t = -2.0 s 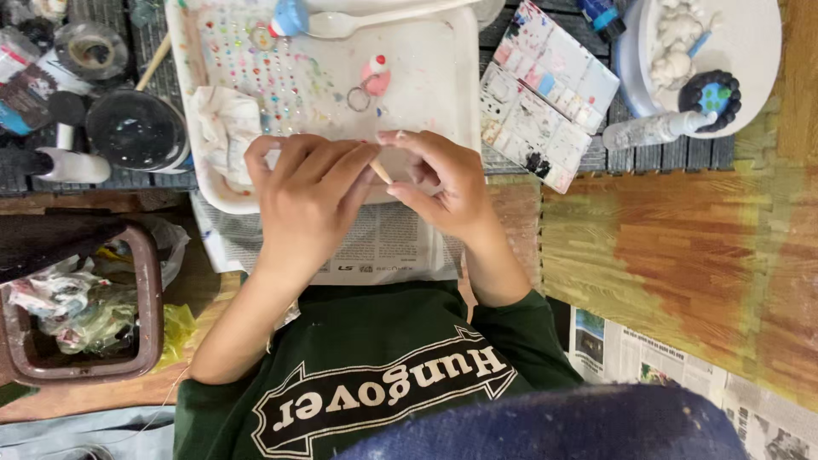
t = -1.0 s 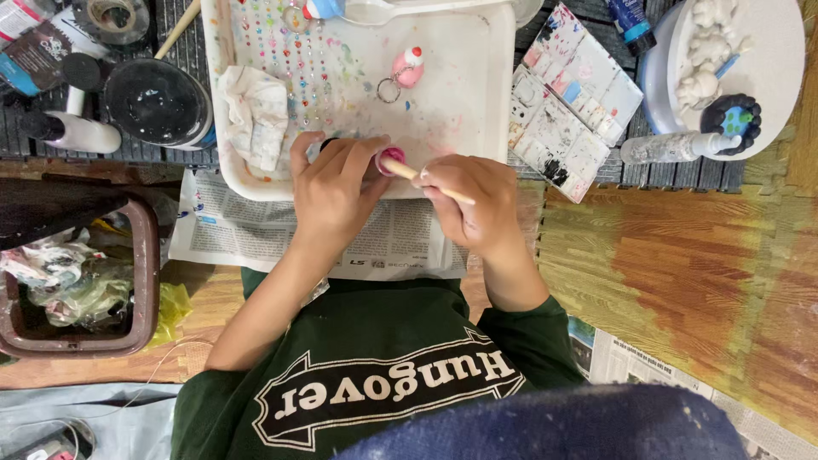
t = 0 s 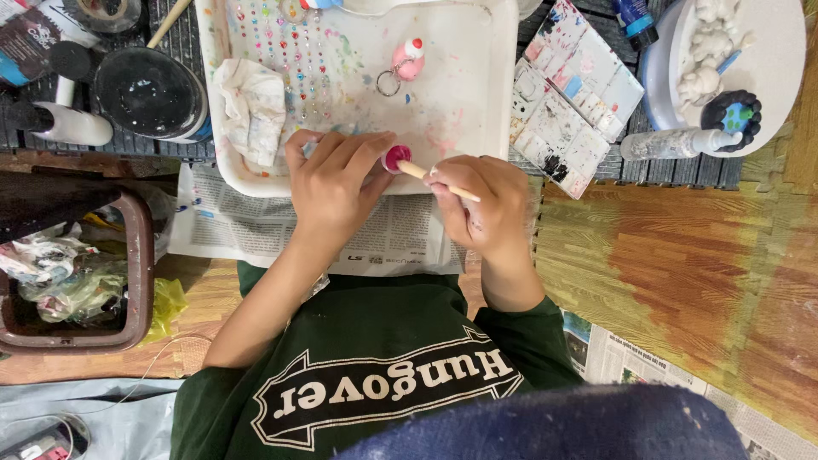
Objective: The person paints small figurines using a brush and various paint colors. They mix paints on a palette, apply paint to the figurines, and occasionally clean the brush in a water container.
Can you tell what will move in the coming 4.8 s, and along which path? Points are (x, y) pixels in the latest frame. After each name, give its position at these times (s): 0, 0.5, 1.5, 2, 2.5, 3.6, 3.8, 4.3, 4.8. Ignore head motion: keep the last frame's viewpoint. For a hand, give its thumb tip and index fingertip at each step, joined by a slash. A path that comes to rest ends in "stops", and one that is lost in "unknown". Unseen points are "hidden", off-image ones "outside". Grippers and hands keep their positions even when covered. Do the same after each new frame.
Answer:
wooden-handled paintbrush: (437, 180) (435, 175) (449, 182) (455, 176) (454, 185) (456, 181) (452, 181) (460, 179) (469, 164)
left hand: (390, 166)/(388, 139) (391, 165)/(389, 136) (392, 162)/(394, 136) (390, 165)/(396, 135) (387, 158)/(400, 134) (388, 159)/(393, 134) (389, 158)/(394, 132) (395, 162)/(390, 131) (425, 185)/(426, 140)
right hand: (433, 174)/(434, 172) (432, 167)/(436, 167) (447, 176)/(451, 176) (454, 173)/(455, 168) (454, 184)/(455, 183) (467, 177)/(461, 171) (465, 178)/(456, 175) (469, 175)/(464, 171) (483, 156)/(479, 147)

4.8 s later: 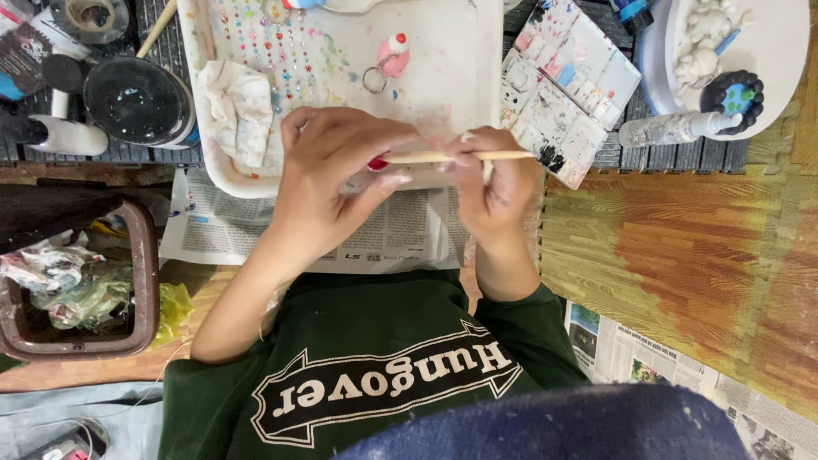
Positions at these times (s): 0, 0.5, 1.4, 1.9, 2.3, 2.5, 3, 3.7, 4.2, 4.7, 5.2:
wooden-handled paintbrush: (452, 157) (297, 104) (292, 110) (303, 122) (304, 125) (303, 124) (304, 123) (303, 125) (304, 133) (318, 143) (390, 157)
clear spray bottle: (675, 129) (675, 129) (647, 139) (428, 147) (427, 147) (426, 146) (427, 144) (426, 142) (595, 107) (679, 119) (667, 128)
left hand: (407, 180)/(404, 134) (327, 134)/(317, 113) (320, 130)/(306, 116) (327, 140)/(306, 122) (326, 140)/(304, 122) (325, 138)/(306, 122) (327, 140)/(306, 122) (327, 140)/(306, 125) (325, 143)/(307, 128) (341, 149)/(326, 140) (381, 169)/(375, 155)
right hand: (466, 147)/(462, 139) (726, 138)/(790, 156) (613, 138)/(711, 129) (426, 145)/(368, 142) (427, 143)/(365, 145) (423, 144)/(367, 149) (421, 145)/(373, 150) (423, 142)/(370, 143) (567, 99)/(669, 68) (680, 98)/(746, 114) (425, 204)/(448, 135)

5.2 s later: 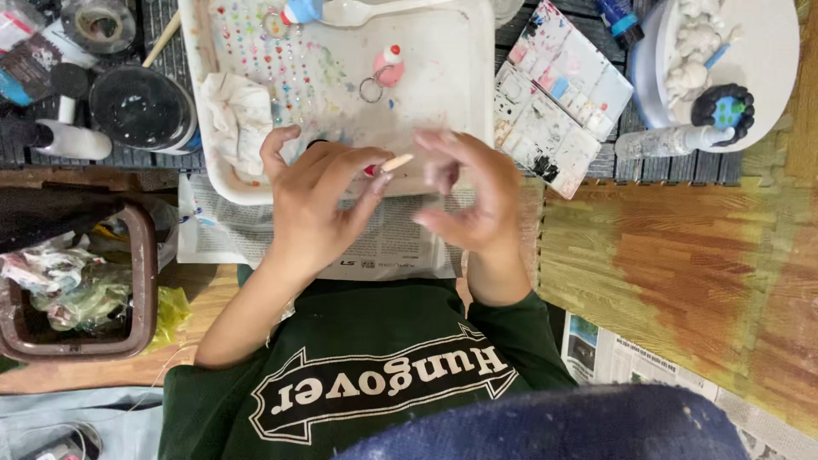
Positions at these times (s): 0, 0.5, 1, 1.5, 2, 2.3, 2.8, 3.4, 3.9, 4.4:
wooden-handled paintbrush: (392, 164) (407, 179) (415, 185) (430, 185) (427, 185) (429, 179) (427, 179) (433, 190) (438, 181) (453, 175)
small pot of magenta paint: (369, 167) (368, 170) (377, 170) (380, 170) (382, 169) stops
left hand: (384, 175)/(378, 162) (374, 186)/(358, 142) (377, 184)/(368, 157) (376, 182)/(373, 152) (377, 178)/(375, 154) (376, 179)/(376, 153) (379, 178)/(376, 152) (380, 179)/(379, 151) stops
right hand: (425, 208)/(448, 143) (402, 173)/(406, 173) (411, 182)/(414, 180) (433, 180)/(432, 178) (429, 182)/(429, 180) (431, 173)/(430, 173) (431, 176)/(429, 176) (436, 183)/(435, 185) (445, 174)/(442, 172) (473, 172)/(462, 167)

